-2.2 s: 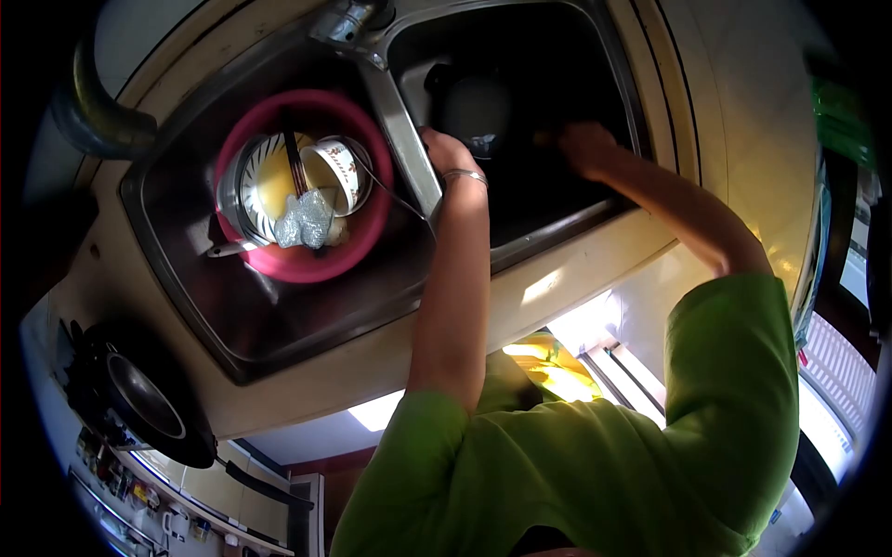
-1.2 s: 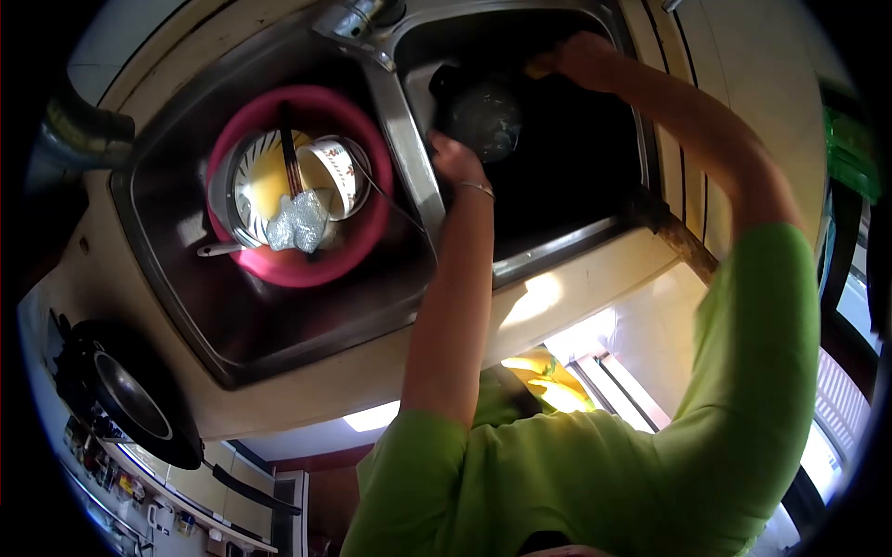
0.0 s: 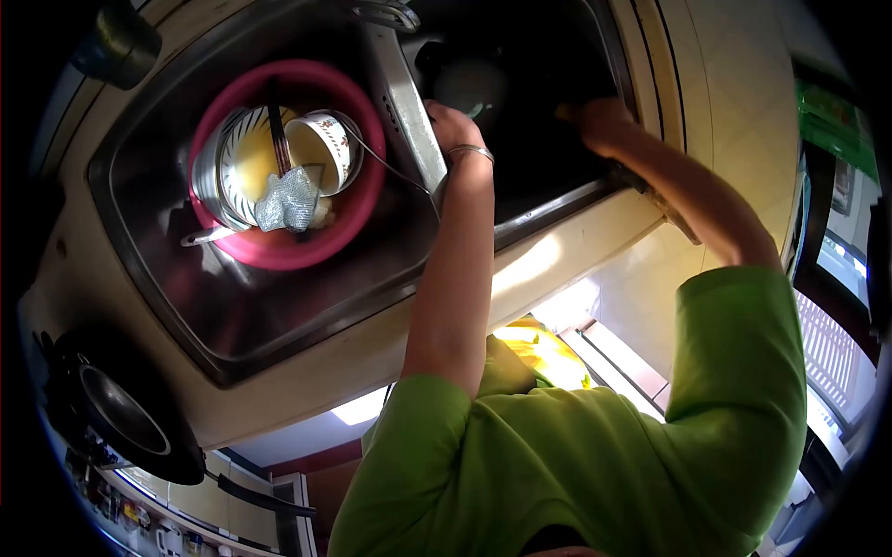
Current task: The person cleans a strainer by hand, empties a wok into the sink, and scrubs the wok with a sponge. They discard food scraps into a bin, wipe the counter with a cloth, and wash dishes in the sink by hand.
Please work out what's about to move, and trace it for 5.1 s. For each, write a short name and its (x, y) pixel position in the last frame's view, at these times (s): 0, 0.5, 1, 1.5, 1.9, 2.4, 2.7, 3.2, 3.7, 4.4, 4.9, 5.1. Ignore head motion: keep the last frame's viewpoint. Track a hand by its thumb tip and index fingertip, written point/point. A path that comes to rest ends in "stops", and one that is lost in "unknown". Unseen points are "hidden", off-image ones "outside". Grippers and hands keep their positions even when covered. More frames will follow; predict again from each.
yellow and red dish brush: (573, 113) (564, 66) (558, 133) (542, 67) (558, 83) (517, 139) (501, 93) (471, 70) (476, 107) (493, 147) (473, 163) (498, 130)
right hand: (590, 128)/(591, 125) (585, 79)/(579, 75) (574, 132)/(576, 131) (552, 78)/(543, 72) (579, 99)/(573, 91) (533, 145)/(523, 137) (511, 99)/(495, 68) (481, 91)/(463, 71) (484, 118)/(463, 98) (493, 155)/(468, 140) (488, 165)/(458, 163) (511, 128)/(485, 125)

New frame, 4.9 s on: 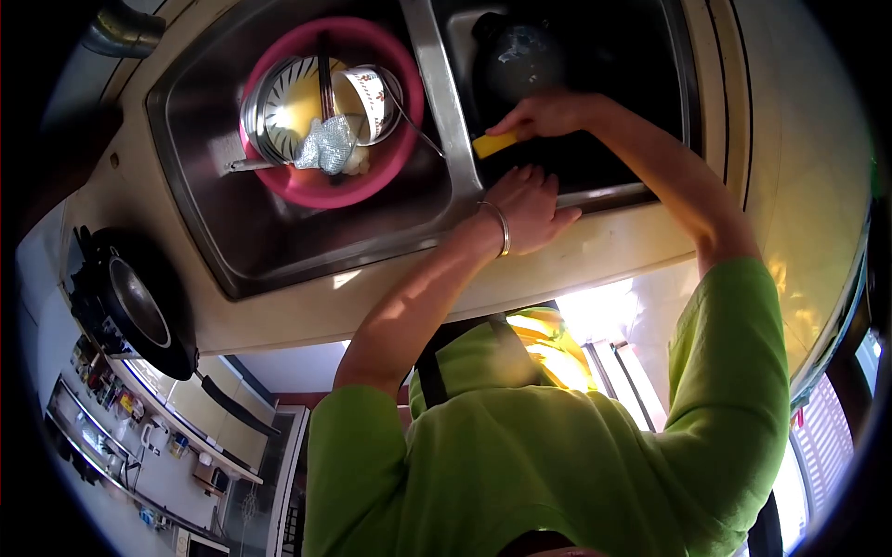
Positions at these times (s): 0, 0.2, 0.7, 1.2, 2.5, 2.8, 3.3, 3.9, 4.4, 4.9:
yellow and red dish brush: (510, 136) (545, 108) (569, 127) (589, 144) (606, 68) (582, 83) (593, 40) (592, 43) (552, 34) (565, 33)
right hand: (525, 141)/(495, 134) (559, 108)/(531, 101) (574, 133)/(546, 122) (586, 157)/(562, 144) (625, 80)/(598, 76) (592, 92)/(568, 89) (597, 46)/(585, 50) (598, 44)/(586, 47) (561, 36)/(553, 41) (565, 33)/(545, 31)

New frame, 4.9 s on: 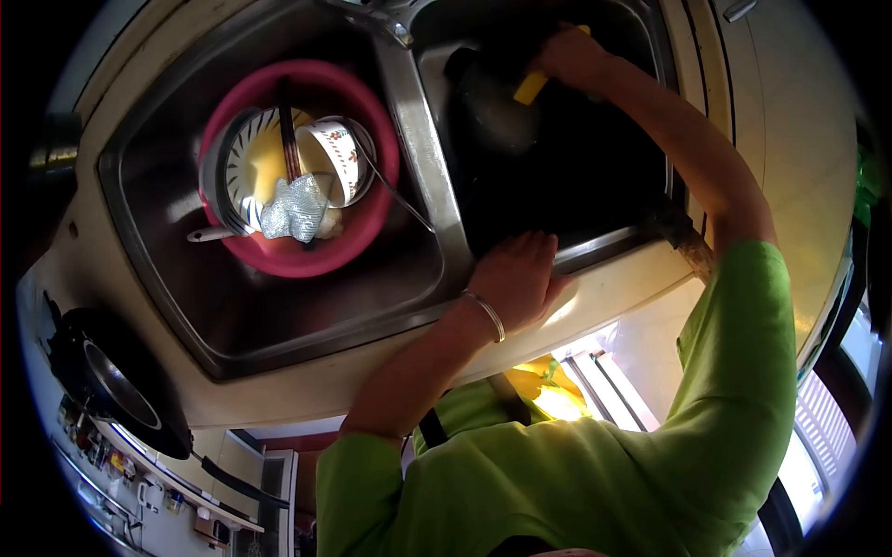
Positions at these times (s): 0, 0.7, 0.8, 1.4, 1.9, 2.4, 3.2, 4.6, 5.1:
yellow and red dish brush: (545, 70) (546, 123) (545, 125) (567, 177) (541, 165) (576, 144) (558, 122) (520, 50) (591, 71)
left hand: (564, 280)/(549, 239) (565, 275)/(555, 236) (566, 276)/(556, 237) (557, 289)/(553, 241) (556, 293)/(551, 249) (558, 295)/(552, 249) (553, 296)/(547, 251) stops
right hand: (546, 70)/(523, 68) (549, 128)/(528, 119) (548, 128)/(526, 117) (571, 168)/(552, 161) (549, 173)/(529, 168) (572, 142)/(559, 129) (571, 141)/(556, 132) (522, 49)/(521, 47) (595, 67)/(580, 57)

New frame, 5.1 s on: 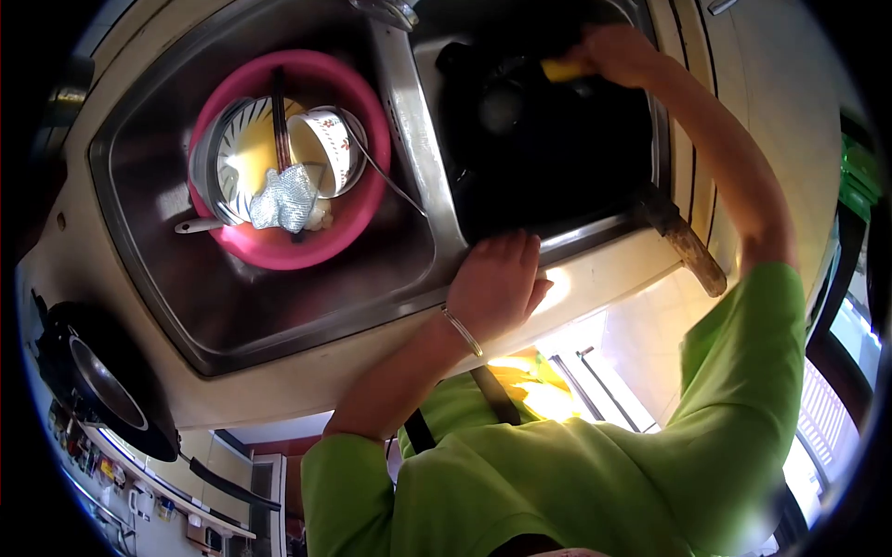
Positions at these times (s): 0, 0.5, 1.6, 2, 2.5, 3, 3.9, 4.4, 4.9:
yellow and red dish brush: (581, 65) (593, 93) (478, 63) (544, 104) (552, 123) (551, 116) (511, 100) (473, 116) (473, 116)
silver scouring sponge: (286, 198) (286, 198) (286, 198) (286, 198) (286, 198) (286, 198) (286, 198) (286, 198) (296, 216)
right hand: (585, 61)/(571, 51) (598, 91)/(587, 93) (481, 68)/(462, 56) (547, 116)/(528, 108) (555, 128)/(535, 121) (542, 114)/(522, 104) (505, 89)/(492, 71) (338, 255)/(345, 225) (281, 219)/(275, 208)

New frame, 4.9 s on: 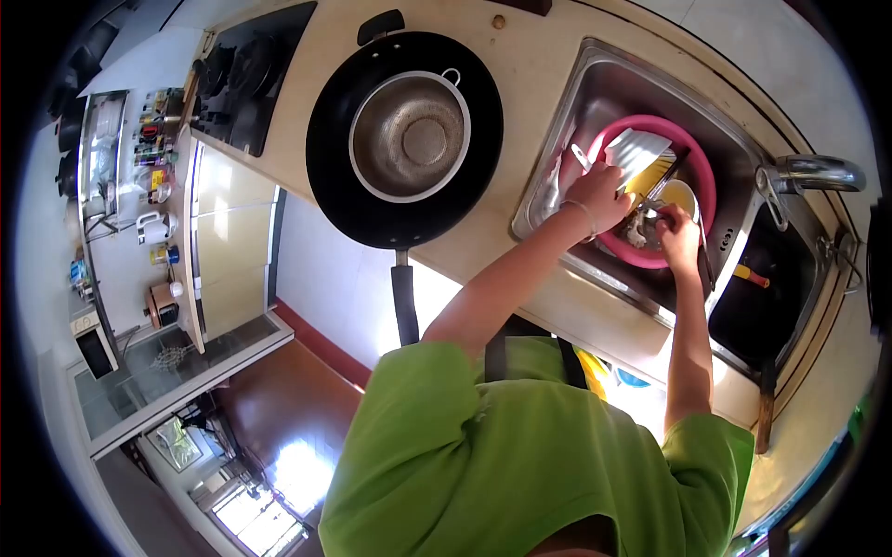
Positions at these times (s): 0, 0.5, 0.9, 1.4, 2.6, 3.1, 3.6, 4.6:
round metal strainer: (408, 136) (394, 132) (351, 112) (740, 324) (757, 295) stops
silver scouring sponge: (645, 223) (637, 232) (655, 239) hidden (650, 236) (635, 230) (656, 225) (657, 227)
left hand: (625, 197)/(613, 168) (349, 163)/(335, 163) (341, 154)/(338, 140) (725, 288)/(729, 267) (643, 175)/(625, 131) (501, 171)/(499, 141) (359, 251)/(376, 247) (400, 262)/(401, 267)
right hand: (664, 221)/(661, 212) (650, 226)/(653, 221) (673, 239)/(671, 230) (795, 378)/(806, 340) (785, 304)/(802, 298) (633, 251)/(635, 239) (657, 219)/(656, 219) (649, 235)/(654, 226)

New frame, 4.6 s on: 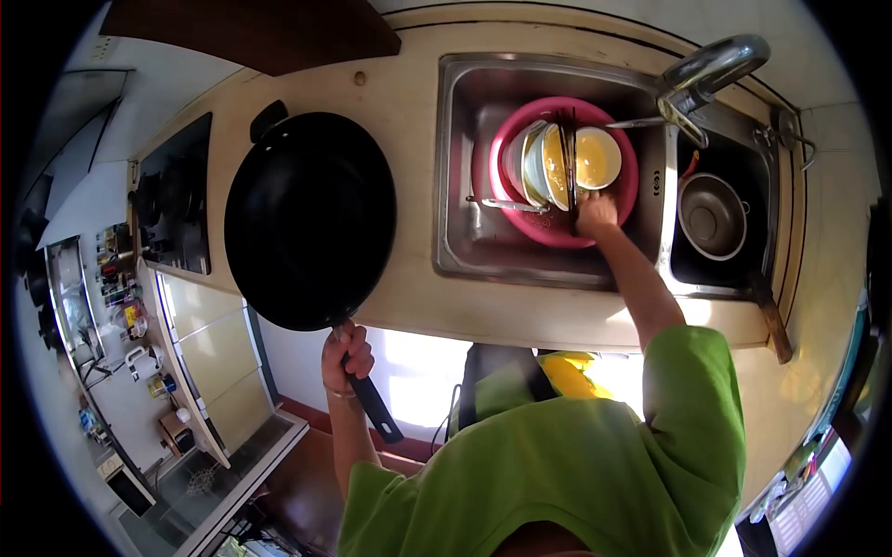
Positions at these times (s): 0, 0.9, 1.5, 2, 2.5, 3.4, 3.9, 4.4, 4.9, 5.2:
black wok with black handle: (309, 220) (555, 191) (575, 193) (546, 200) (542, 195) (527, 196) (509, 217) (508, 212) (501, 213) (502, 215)
silver scouring sponge: (587, 202) (588, 172) (470, 131) (555, 199) (459, 143) (483, 129) (480, 290) (511, 143) (403, 215) (517, 273)
left hand: (342, 335)/(345, 338) (510, 349)/(501, 346) (531, 335)/(521, 333) (515, 333)/(508, 331) (507, 330)/(499, 329) (485, 334)/(476, 332) (469, 343)/(464, 342) stops
right hand: (581, 212)/(583, 201) (590, 200)/(594, 181) (464, 152)/(481, 124) (558, 226)/(546, 212) (437, 189)/(438, 142) (445, 174)/(460, 130) (500, 317)/(471, 296) (476, 194)/(487, 150) (414, 271)/(391, 222) (527, 305)/(504, 287)

